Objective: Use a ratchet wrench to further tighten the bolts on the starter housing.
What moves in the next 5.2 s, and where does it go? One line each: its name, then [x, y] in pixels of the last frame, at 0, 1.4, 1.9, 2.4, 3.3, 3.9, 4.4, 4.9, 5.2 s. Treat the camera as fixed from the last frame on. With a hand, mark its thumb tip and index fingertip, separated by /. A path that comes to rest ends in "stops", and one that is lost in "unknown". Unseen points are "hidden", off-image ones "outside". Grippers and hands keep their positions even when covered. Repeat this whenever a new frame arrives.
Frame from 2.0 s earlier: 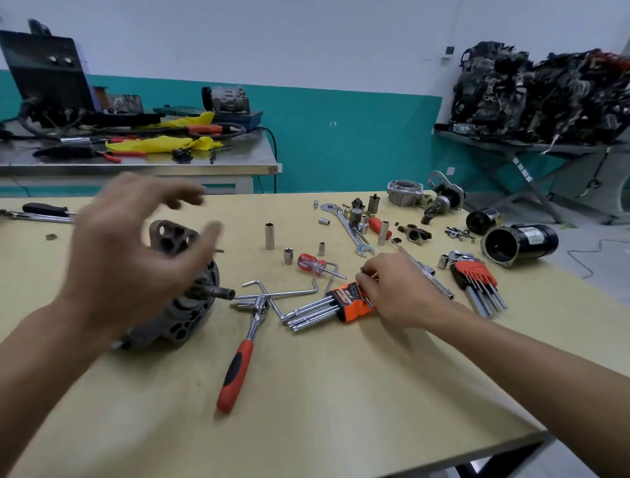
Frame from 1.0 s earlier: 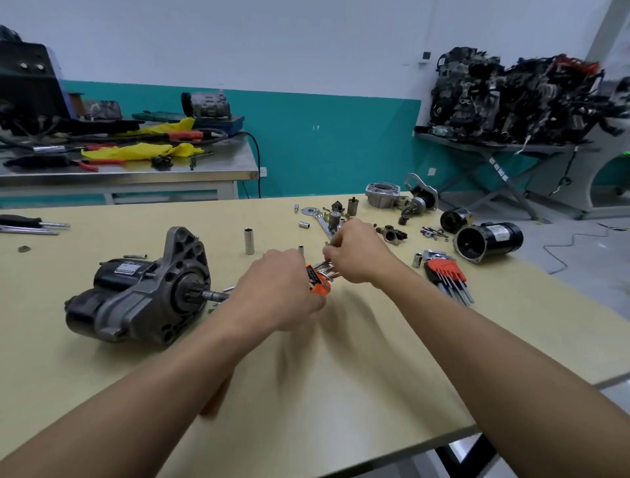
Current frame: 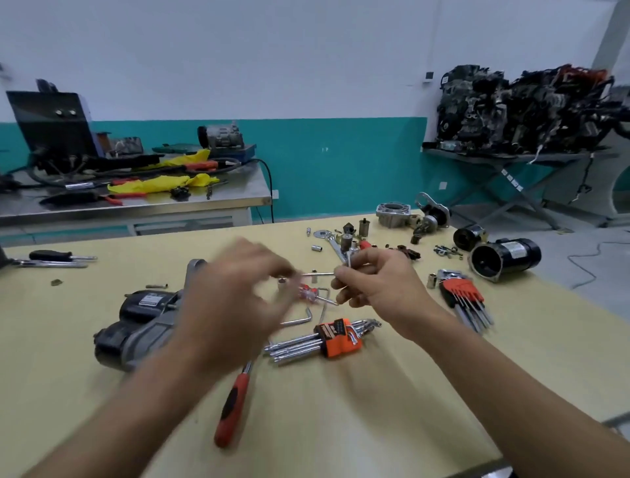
grey and black starter motor: [148, 325] [112, 323] [108, 323] [110, 323] [113, 321] [99, 325] stops
silver L-shaped hex key: [317, 275] [174, 312] [173, 324] [159, 336] [173, 321] [171, 335] [162, 337] [178, 318] [176, 326]
left hand: [304, 275]/[293, 271] [79, 250]/[93, 296] [71, 252]/[93, 295] [75, 250]/[94, 294] [76, 251]/[98, 291] [61, 253]/[88, 296] [61, 255]/[89, 295] [64, 254]/[95, 288] [62, 255]/[93, 283]
right hand: [336, 270]/[342, 274] [199, 299]/[194, 304] [193, 323]/[189, 327] [148, 292]/[161, 346] [169, 316]/[158, 316] [147, 330]/[141, 320] [139, 338]/[133, 321] [135, 323]/[160, 325] [128, 335]/[131, 326]

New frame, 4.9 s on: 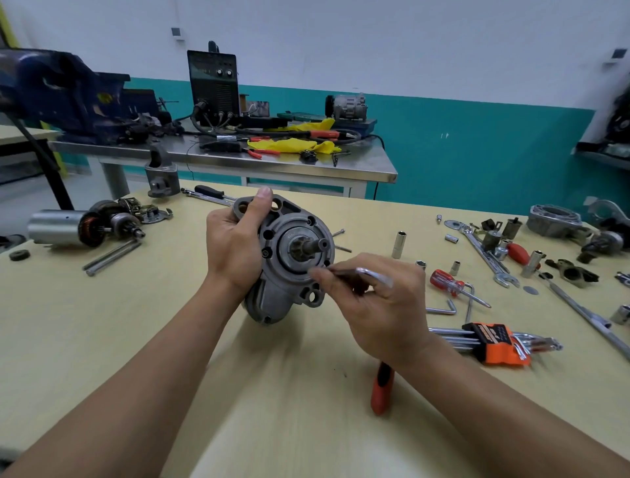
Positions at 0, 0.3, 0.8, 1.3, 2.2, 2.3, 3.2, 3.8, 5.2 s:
grey and black starter motor: [285, 259] [284, 260] [283, 258] [284, 259] [282, 258] [283, 258] [289, 255] [291, 254] [326, 269]
silver L-shaped hex key: [354, 272] [356, 280] [359, 275] [362, 270] [342, 274] [352, 271] [368, 241] [347, 254] [407, 298]
left hand: [266, 186]/[273, 224] [264, 187]/[275, 219] [262, 186]/[274, 223] [262, 186]/[273, 220] [262, 187]/[273, 220] [262, 188]/[276, 216] [251, 188]/[254, 241] [255, 189]/[253, 242] [344, 199]/[331, 241]
right hand: [319, 265]/[333, 274] [315, 275]/[314, 268] [318, 270]/[322, 260] [336, 269]/[326, 268] [329, 272]/[318, 266] [334, 267]/[330, 268] [352, 228]/[321, 262] [373, 191]/[369, 264] [447, 270]/[466, 270]

